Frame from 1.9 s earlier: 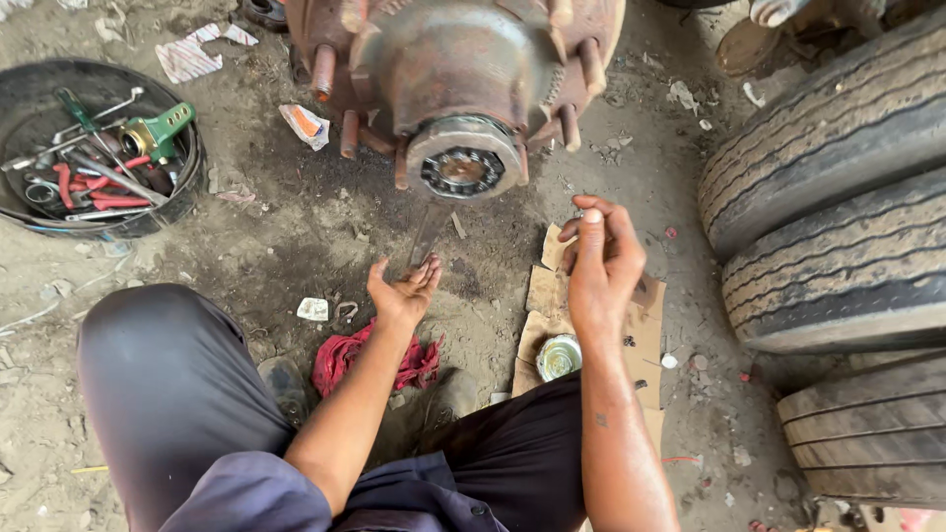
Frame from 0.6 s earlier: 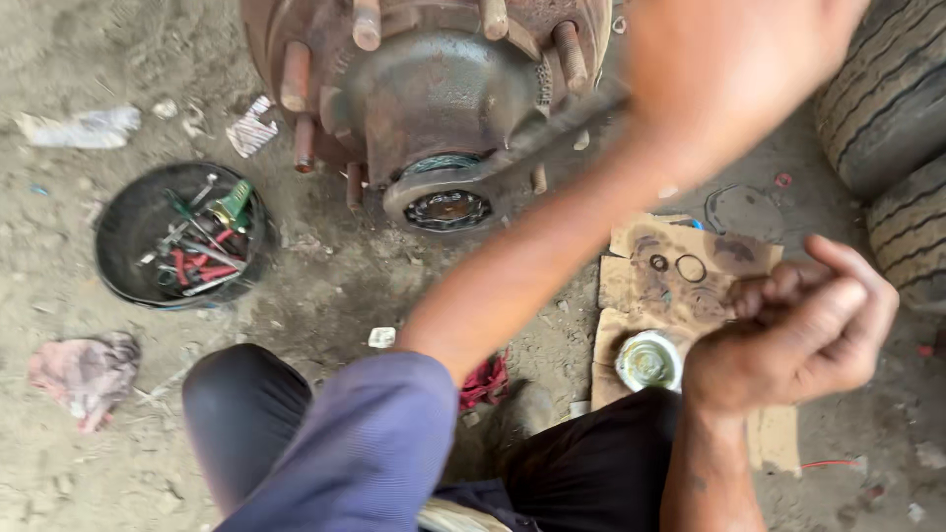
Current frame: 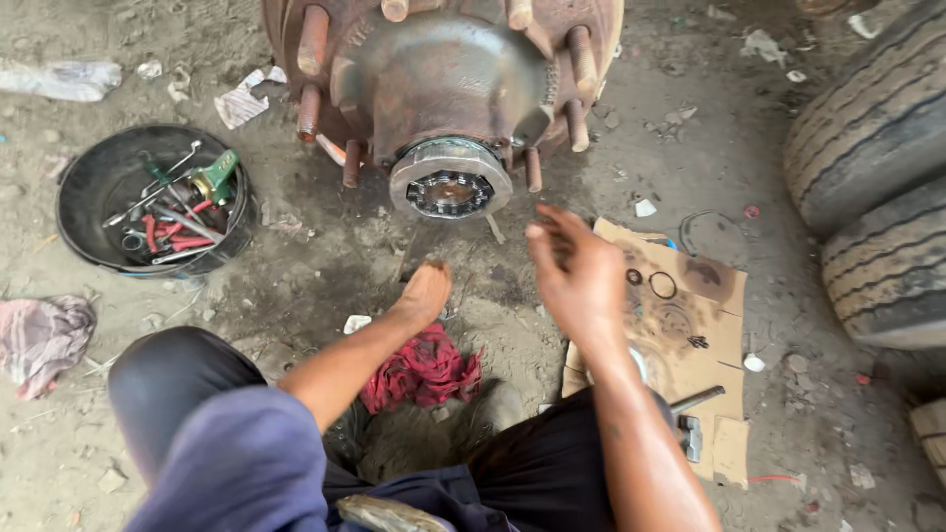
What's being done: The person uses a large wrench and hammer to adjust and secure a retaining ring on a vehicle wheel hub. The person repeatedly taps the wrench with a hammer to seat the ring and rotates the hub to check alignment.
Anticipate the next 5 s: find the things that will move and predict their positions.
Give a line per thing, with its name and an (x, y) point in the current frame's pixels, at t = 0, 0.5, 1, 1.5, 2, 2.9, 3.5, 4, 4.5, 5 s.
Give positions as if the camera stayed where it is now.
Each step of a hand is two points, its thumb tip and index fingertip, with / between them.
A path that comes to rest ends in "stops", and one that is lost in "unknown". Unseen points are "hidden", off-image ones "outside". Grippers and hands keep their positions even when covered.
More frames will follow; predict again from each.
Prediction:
large steel ring wrench: (429, 229) (445, 219) (385, 203) (441, 143) (424, 226) (399, 199) (509, 206) (441, 223) (446, 211) (500, 145)
greasy castellated retaining nut: (451, 192) (477, 186) (450, 180) (442, 189) (434, 196) (465, 177) (438, 188) (465, 190) (489, 179) (452, 188)
left hand: (444, 299)/(442, 260) (389, 267)/(412, 248) (288, 227)/(297, 222) (645, 3)/outside (426, 293)/(425, 282) (286, 224)/(317, 219) (654, 263)/(634, 246) (449, 277)/(432, 265) (350, 272)/(378, 239) (712, 21)/outside
right hand: (534, 228)/(543, 204) (504, 178)/(521, 170) (561, 209)/(577, 196) (728, 242)/(726, 223) (551, 229)/(557, 208) (561, 195)/(581, 180) (737, 254)/(729, 225) (519, 189)/(522, 173) (519, 186)/(527, 172) (718, 242)/(715, 219)

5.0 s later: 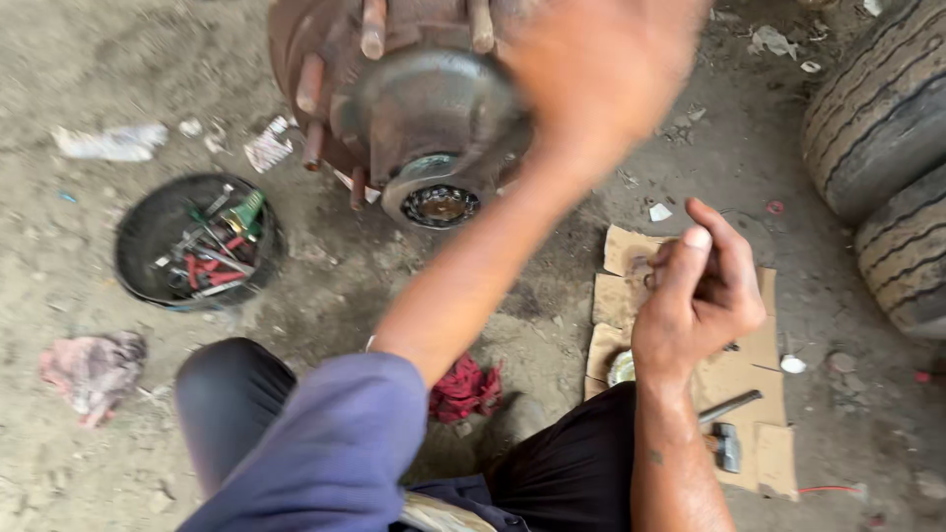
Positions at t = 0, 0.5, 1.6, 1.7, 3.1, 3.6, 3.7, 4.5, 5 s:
large steel ring wrench: (480, 160) (447, 239) (471, 165) (525, 182) (346, 134) (538, 194) (537, 192) (536, 202) (547, 242)
greasy castellated retaining nut: (439, 204) (463, 204) (433, 204) (445, 204) (443, 200) (458, 200) (466, 196) (470, 207) (474, 254)
left hand: (666, 21)/outside (442, 315)/(431, 294) (624, 36)/outside (704, 183)/(658, 147) (155, 25)/(183, 7) (690, 201)/(682, 189) (689, 195)/(683, 188) (330, 100)/(309, 58) (328, 116)/(318, 64)
right hand: (695, 232)/(691, 210) (547, 196)/(542, 182) (729, 239)/(733, 219) (682, 225)/(690, 201) (605, 208)/(613, 180) (648, 224)/(649, 210) (620, 216)/(624, 200) (611, 216)/(631, 206) (618, 249)/(613, 240)

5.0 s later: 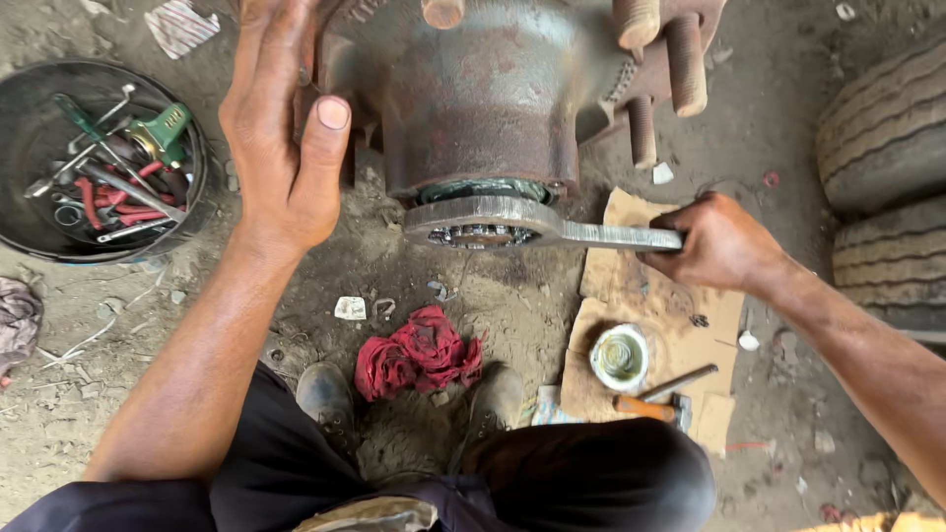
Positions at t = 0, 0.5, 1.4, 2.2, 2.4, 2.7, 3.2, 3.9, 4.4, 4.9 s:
large steel ring wrench: (569, 232) (569, 219) (527, 255) (545, 229) (556, 226) (561, 219) (565, 224) (561, 221) (560, 220) (559, 231)
greasy castellated retaining nut: (480, 233) (489, 215) hidden (469, 224) (483, 212) (488, 198) (490, 202) (491, 201) (492, 201) (491, 210)
left hand: (337, 104)/outside (373, 198)/(362, 80) (393, 268)/(363, 143) (418, 241)/(397, 106) (372, 256)/(369, 117) (378, 183)/(341, 109) (466, 228)/(434, 152) (461, 211)/(433, 140) (451, 204)/(413, 135) (423, 177)/(381, 113)
right hand: (654, 259)/(648, 244) (653, 242)/(661, 228) (613, 281)/(611, 266) (605, 252)/(610, 225) (608, 234)/(625, 222) (618, 220)/(632, 210) (625, 223)/(633, 207) (622, 222)/(632, 206) (621, 222)/(631, 207) (598, 229)/(609, 201)

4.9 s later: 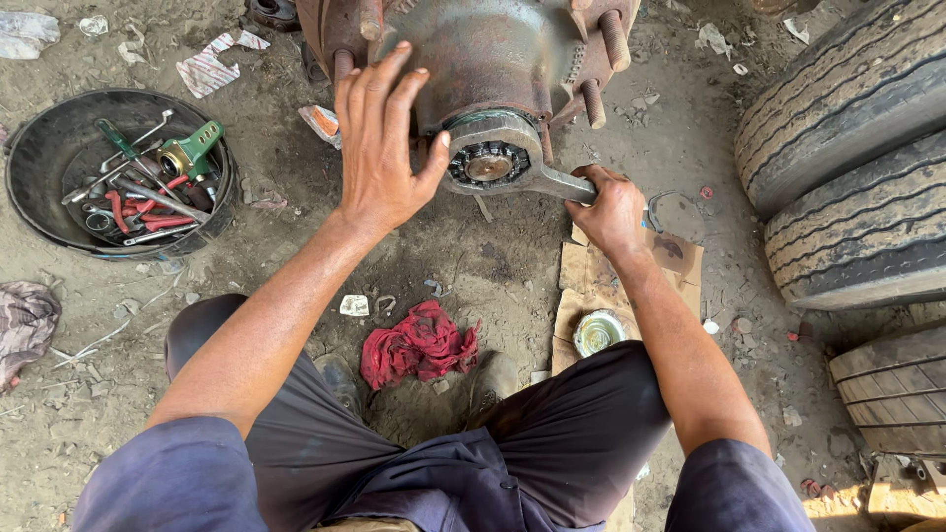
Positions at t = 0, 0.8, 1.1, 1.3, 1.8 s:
left hand: (440, 131)/(416, 75) outside/(355, 22) (358, 6)/(349, 43) (342, 43)/(341, 74) (381, 130)/(401, 154)
right hand: (569, 200)/(576, 177) (588, 82)/(577, 107) (596, 79)/(578, 102) (609, 46)/(593, 71) outside

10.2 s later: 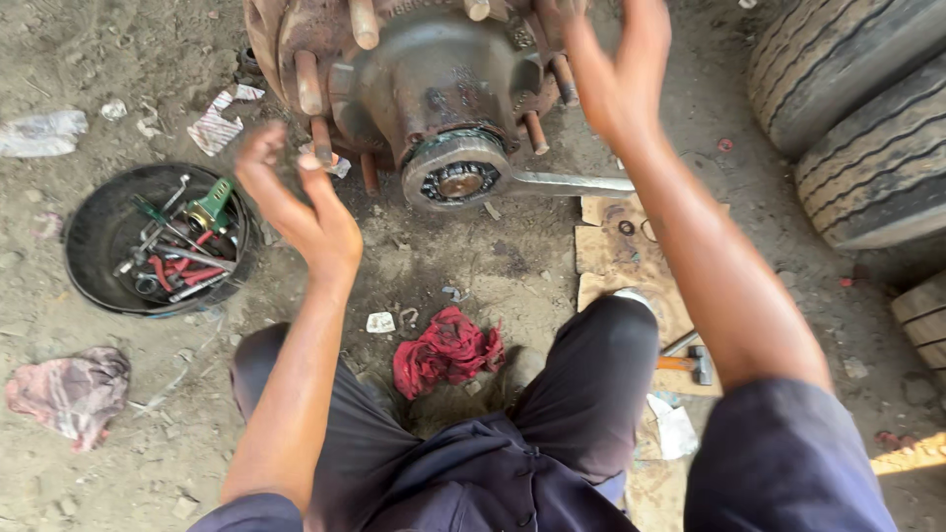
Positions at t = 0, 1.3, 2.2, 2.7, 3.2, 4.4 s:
left hand: (297, 151)/(266, 129) (307, 103)/(321, 134) (319, 138)/(336, 142) (370, 2)/(360, 13) (544, 2)/(525, 13) (415, 177)/(400, 163)
right hand: (595, 64)/(597, 31) (560, 10)/(556, 54) outside/(565, 23) (532, 115)/(530, 153) (586, 146)/(586, 153) (570, 190)/(572, 178)

